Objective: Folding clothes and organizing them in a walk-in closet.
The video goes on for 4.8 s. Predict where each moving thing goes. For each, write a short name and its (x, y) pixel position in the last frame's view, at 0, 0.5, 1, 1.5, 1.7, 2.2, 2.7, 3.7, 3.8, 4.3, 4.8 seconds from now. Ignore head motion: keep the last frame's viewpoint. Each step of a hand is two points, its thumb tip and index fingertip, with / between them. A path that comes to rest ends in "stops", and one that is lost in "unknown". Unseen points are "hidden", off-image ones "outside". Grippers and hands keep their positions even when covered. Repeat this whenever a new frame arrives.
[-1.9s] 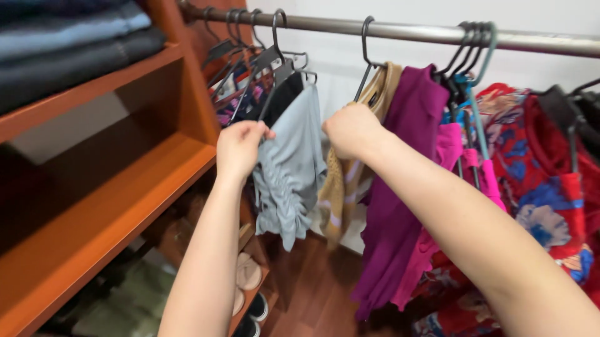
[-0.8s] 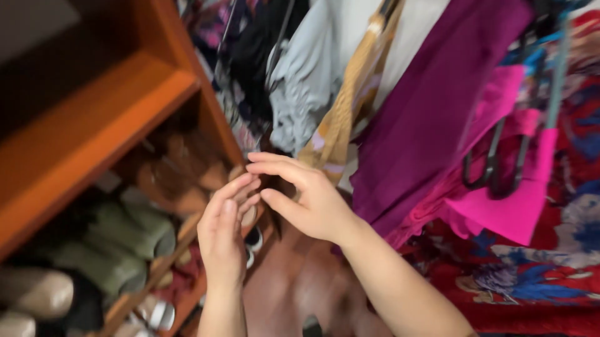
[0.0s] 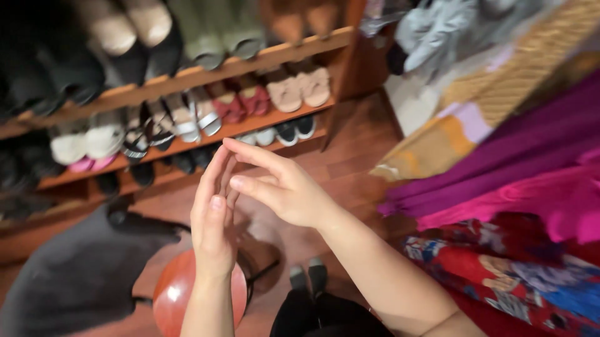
left hand: (217, 196)/(222, 149) (77, 335)/(91, 274) outside outside outside outside outside unknown
right hand: (239, 183)/(228, 143) (115, 286)/(98, 262) outside outside outside outside outside unknown

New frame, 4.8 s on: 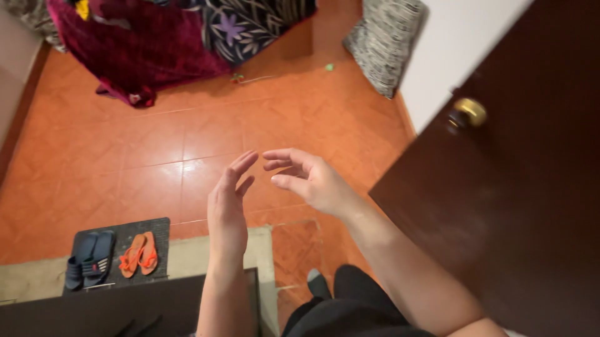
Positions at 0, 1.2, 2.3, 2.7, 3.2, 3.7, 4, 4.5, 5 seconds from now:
left hand: (224, 170)/(251, 154) outside outside outside outside outside outside outside outside
right hand: (277, 179)/(267, 157) outside outside outside outside outside outside outside outside

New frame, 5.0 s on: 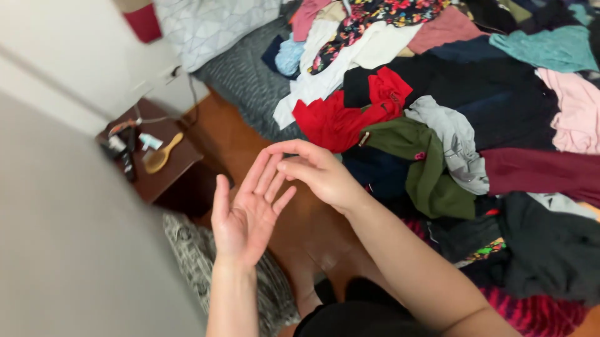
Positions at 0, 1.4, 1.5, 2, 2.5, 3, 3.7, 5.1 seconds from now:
olive green button shirt with patches: (420, 164) (420, 164) (420, 164) (420, 164) (430, 163) (467, 115) (503, 56) (483, 100)
left hand: (220, 176)/(269, 152) outside outside/(453, 6) (446, 86)/(447, 112) (423, 148)/(438, 146) (445, 122)/(455, 122) outside (586, 2)/(593, 5)
right hand: (284, 167)/(271, 153) outside (462, 4)/outside (454, 137)/(460, 146) (430, 167)/(445, 176) (529, 103)/(538, 108) (550, 84)/outside (541, 178)/(565, 185)

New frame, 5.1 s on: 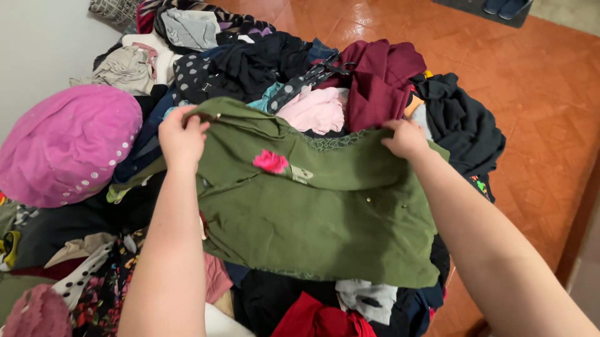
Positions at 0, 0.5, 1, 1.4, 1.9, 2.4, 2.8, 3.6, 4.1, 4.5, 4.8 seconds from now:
olive green button shirt with patches: (314, 201) (319, 183) (312, 204) (312, 213) (315, 211) (310, 212) (311, 203) (308, 224) (309, 225) (289, 133) (254, 336)
left hand: (197, 117)/(201, 110) (201, 92)/(194, 95) (185, 132)/(185, 125) (201, 172)/(194, 177) (276, 199)/(276, 189) (220, 210)/(219, 210) (218, 175)/(222, 186) (198, 145)/(201, 118) (136, 97)/(125, 77) outside outside
right hand: (384, 138)/(386, 120) (416, 124)/(422, 118) (417, 163)/(428, 153) (391, 202)/(402, 192) (410, 223)/(417, 214) (391, 251)/(397, 230) (402, 224)/(402, 213) (378, 229)/(388, 204) (474, 95)/(472, 85) outside (568, 163)/(564, 152)

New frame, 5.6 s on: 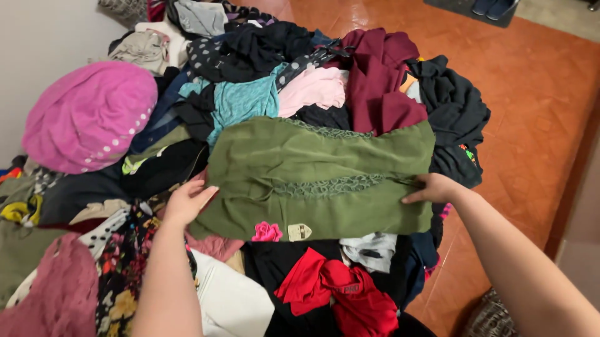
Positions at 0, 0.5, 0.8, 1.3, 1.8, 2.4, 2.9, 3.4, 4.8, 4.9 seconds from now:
olive green button shirt with patches: (314, 181) (317, 184) (318, 190) (313, 186) (319, 201) (322, 202) (318, 200) (309, 198) (283, 198) (283, 199)
left hand: (213, 189)/(205, 183) (220, 137)/(214, 135) (231, 144)/(227, 140) (196, 143)/(192, 133) (224, 215)/(219, 192) (283, 208)/(284, 194) (355, 233)/(349, 191) (362, 213)/(344, 194) (341, 239)/(331, 206) (347, 245)/(334, 205)
right hand: (403, 201)/(408, 182) (387, 139)/(386, 129) (388, 144)/(387, 135) (417, 149)/(422, 147) (401, 203)/(416, 169) (416, 200)/(425, 189) (411, 206)/(413, 212) (347, 209)/(343, 191) (338, 171)/(330, 162) (336, 199)/(324, 200)

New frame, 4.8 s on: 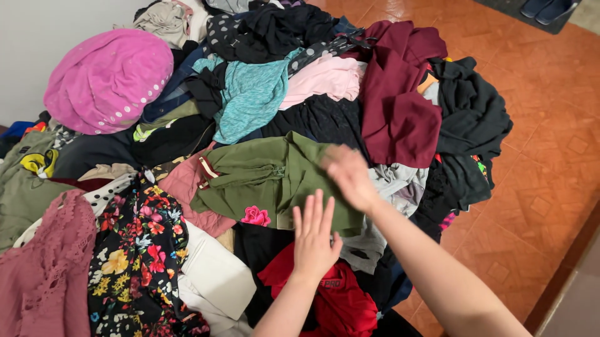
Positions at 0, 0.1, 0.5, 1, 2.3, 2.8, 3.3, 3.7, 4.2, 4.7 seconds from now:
olive green button shirt with patches: (278, 183) (279, 183) (283, 182) (307, 188) (285, 200) (271, 190) (271, 193) (280, 198) (317, 244) (510, 283)
left hand: (331, 231)/(324, 197) (336, 237)/(329, 196) (333, 231)/(332, 193) (362, 237)/(357, 196) (250, 204)/(249, 201) (207, 188)/(221, 187) (213, 213)/(224, 209) (262, 218)/(265, 207) (295, 266)/(286, 235) (463, 270)/(461, 237)
right hand: (337, 163)/(332, 153) (332, 190)/(321, 190) (357, 156)/(365, 154) (384, 146)/(379, 128) (317, 180)/(331, 160) (262, 130)/(265, 128) (269, 140)/(289, 139) (284, 185)/(290, 175) (353, 227)/(344, 207) (582, 293)/outside

